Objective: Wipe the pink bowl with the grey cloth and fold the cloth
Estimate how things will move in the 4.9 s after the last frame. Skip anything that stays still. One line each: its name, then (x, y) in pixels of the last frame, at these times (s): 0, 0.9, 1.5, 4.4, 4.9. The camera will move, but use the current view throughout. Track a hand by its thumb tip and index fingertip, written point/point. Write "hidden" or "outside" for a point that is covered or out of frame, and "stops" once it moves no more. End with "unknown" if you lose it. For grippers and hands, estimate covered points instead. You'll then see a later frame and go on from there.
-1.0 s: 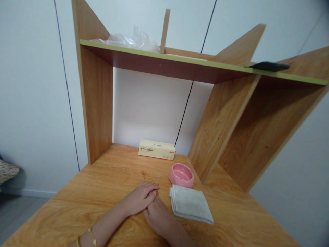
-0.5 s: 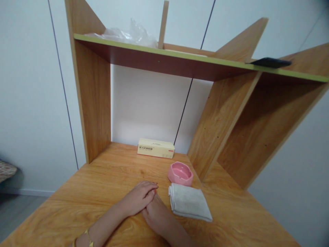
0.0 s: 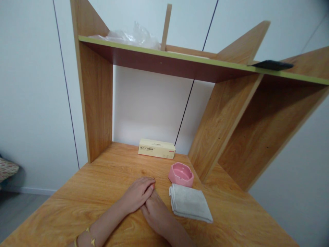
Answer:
folded grey cloth: (190, 203) (190, 203) (190, 203) (191, 200) (125, 190)
left hand: (154, 188)/(157, 184) (149, 184)/(151, 179) (149, 184)/(151, 179) unknown
right hand: (143, 205)/(136, 187) (143, 207)/(138, 185) (142, 207)/(138, 186) (181, 208)/(172, 198) (108, 199)/(104, 192)

